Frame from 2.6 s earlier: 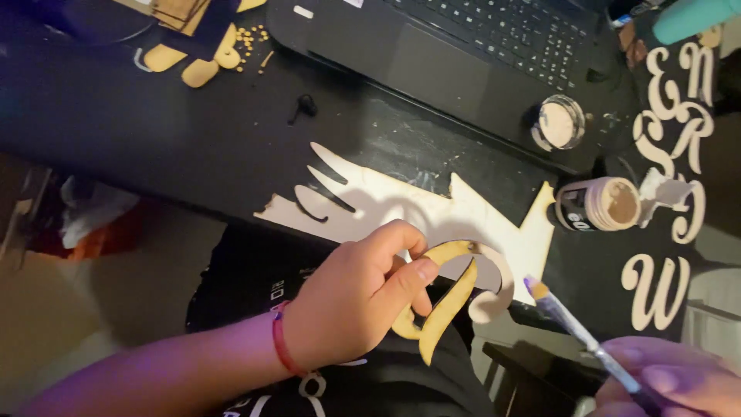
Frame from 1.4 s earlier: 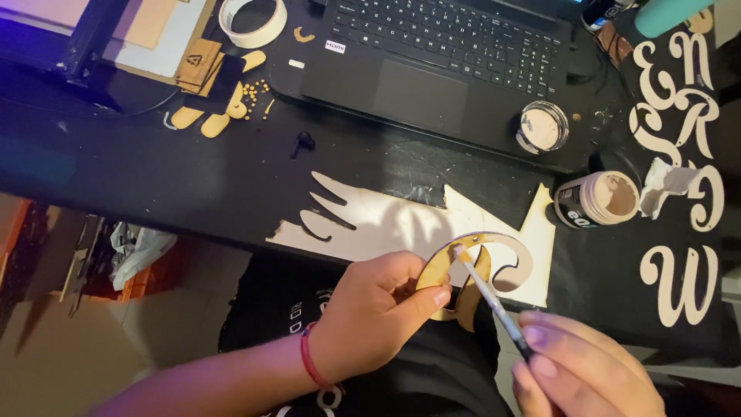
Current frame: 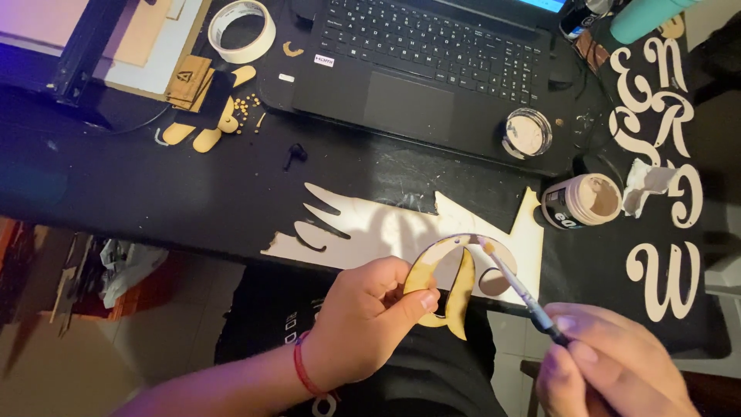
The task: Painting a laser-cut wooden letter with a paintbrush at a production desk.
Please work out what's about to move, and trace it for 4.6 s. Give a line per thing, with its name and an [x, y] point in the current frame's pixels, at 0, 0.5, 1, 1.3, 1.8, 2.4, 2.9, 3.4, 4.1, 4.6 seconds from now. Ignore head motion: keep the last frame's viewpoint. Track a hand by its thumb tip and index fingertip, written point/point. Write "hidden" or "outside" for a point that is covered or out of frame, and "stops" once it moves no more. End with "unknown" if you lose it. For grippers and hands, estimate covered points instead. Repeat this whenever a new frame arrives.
black-handled paintbrush: [542, 317] [479, 329] [479, 337] [516, 320] [475, 323] [501, 343] [509, 347] [561, 334] [480, 337] [583, 355]
left hand: [429, 297]/[424, 305] [430, 297]/[418, 306] [432, 298]/[423, 306] [431, 298]/[427, 304] [431, 296]/[418, 305] [431, 297]/[402, 315] [430, 301]/[424, 308] stops
right hand: [555, 346]/[559, 330] [486, 364]/[507, 357] [486, 367]/[505, 361] [516, 347]/[534, 342] [480, 351]/[499, 345] [507, 368]/[525, 360] [514, 365]/[530, 357] [567, 356]/[585, 352] [485, 357]/[500, 352] [584, 372]/[606, 369]

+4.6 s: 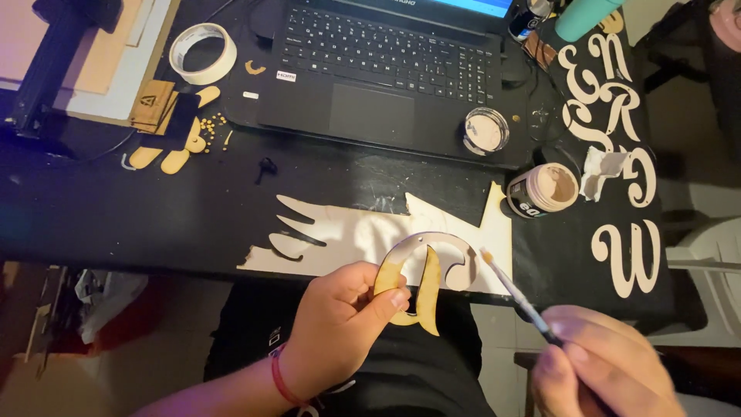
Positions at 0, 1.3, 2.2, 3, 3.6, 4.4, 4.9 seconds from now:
wooden script letter A: [426, 278] [427, 281] [427, 282] [432, 286] [437, 284] [424, 248] [425, 245]
black-handled paintbrush: [544, 330] [580, 359] [586, 343] [586, 354] [607, 355] [630, 341] [571, 291]
left hand: [403, 297]/[400, 302] [398, 298]/[405, 304] [399, 299]/[406, 296] [401, 300]/[409, 300] [406, 300]/[413, 299] [422, 226]/[423, 226] [391, 264]/[392, 252]
right hand: [547, 346]/[565, 341] [550, 361]/[561, 350] [558, 346]/[565, 332] [549, 353]/[553, 336] [578, 361]/[586, 349] [648, 351]/[653, 345] [528, 272]/[529, 272]

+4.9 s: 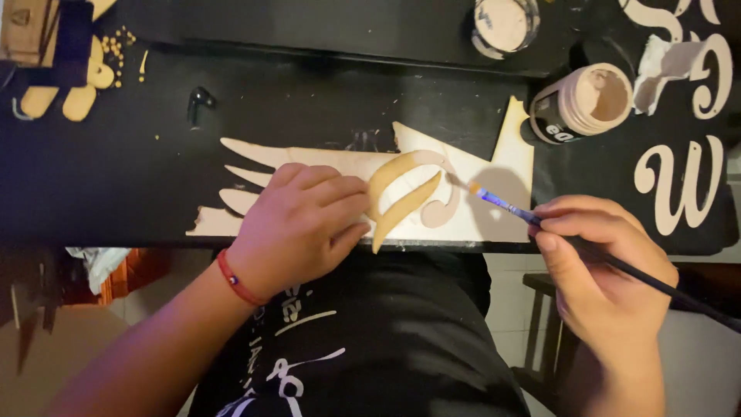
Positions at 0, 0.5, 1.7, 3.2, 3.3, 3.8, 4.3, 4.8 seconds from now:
black-handled paintbrush: [602, 257] [522, 231] [538, 212] [539, 249] [542, 242] [531, 258] [529, 254] [552, 196]
left hand: [367, 224]/[368, 210] [384, 215]/[369, 213] [377, 208]/[372, 205] [381, 203]/[369, 208] [380, 202]/[368, 208] [382, 206]/[371, 209] stops
right hand: [543, 230]/[546, 230] [494, 221]/[504, 225] [504, 202]/[514, 204] [495, 238]/[503, 234] [499, 226]/[503, 224] [482, 240]/[484, 238] [489, 245]/[495, 241] [533, 198]/[555, 195]

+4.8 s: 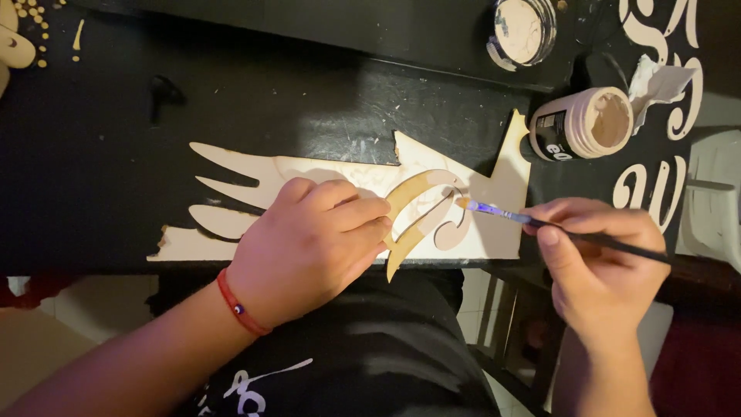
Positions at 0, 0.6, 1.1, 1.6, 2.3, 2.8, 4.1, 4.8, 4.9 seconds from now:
black-handled paintbrush: [565, 232] [569, 224] [589, 221] [592, 205] [539, 223] outside outside [518, 265] [518, 263]
left hand: [387, 240]/[374, 236] [387, 239]/[375, 235] [387, 240]/[377, 234] [388, 238]/[376, 234] [388, 242]/[379, 235] [400, 246]/[392, 246] [395, 247]/[397, 231] [389, 240]/[365, 244] [390, 241]/[365, 244]
right hand: [545, 231]/[568, 231] [539, 216]/[559, 227] [530, 211]/[548, 218] [530, 198]/[552, 206] [477, 206]/[493, 209] outside outside [482, 240]/[498, 247] [480, 237]/[495, 242]

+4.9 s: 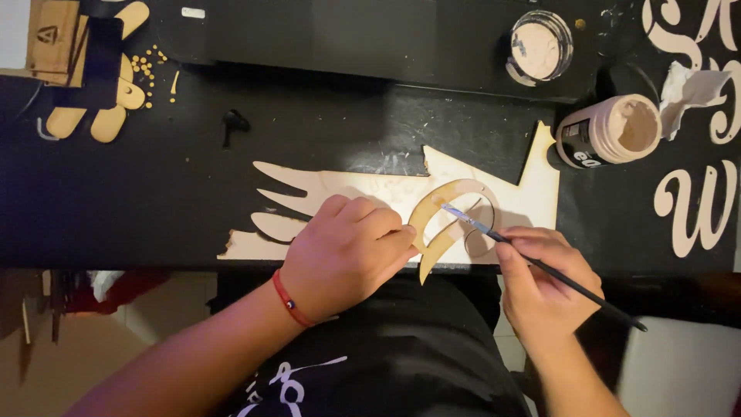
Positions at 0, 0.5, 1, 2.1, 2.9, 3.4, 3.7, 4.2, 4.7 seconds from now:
black-handled paintbrush: [540, 265] [548, 269] [558, 250] [575, 250] [531, 281] [530, 297] [532, 288] [547, 262] [540, 270]
right hand: [502, 242]/[516, 246] [505, 241]/[521, 248] [517, 226]/[532, 233] [536, 223]/[549, 233] [489, 251]/[503, 258] [486, 261]/[497, 271] [489, 255]/[499, 262] [506, 236]/[518, 241] [496, 245]/[508, 252]

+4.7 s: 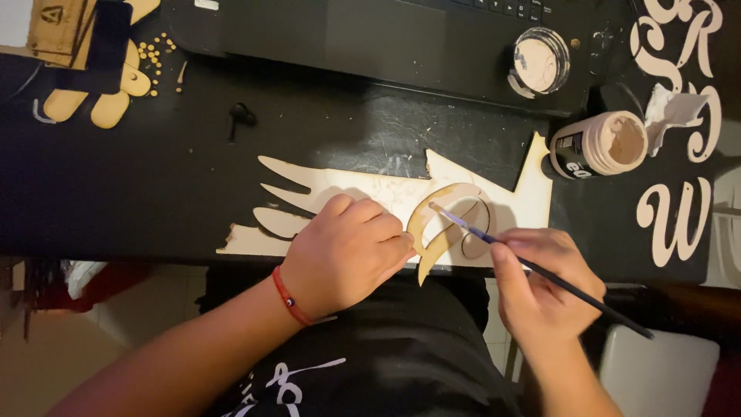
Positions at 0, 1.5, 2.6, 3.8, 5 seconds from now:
wooden script letter A: [448, 227] [450, 219] [478, 224] stops
black-handled paintbrush: [538, 270] [551, 272] [568, 253] [541, 257] [594, 261]
left hand: [412, 249]/[399, 247] [397, 256]/[395, 270] [411, 255]/[413, 256] [418, 260]/[422, 248] [417, 262]/[423, 247]
right hand: [496, 246]/[508, 252] [521, 264]/[538, 264] [537, 245]/[549, 242] [505, 247]/[515, 245] [537, 233]/[545, 237]

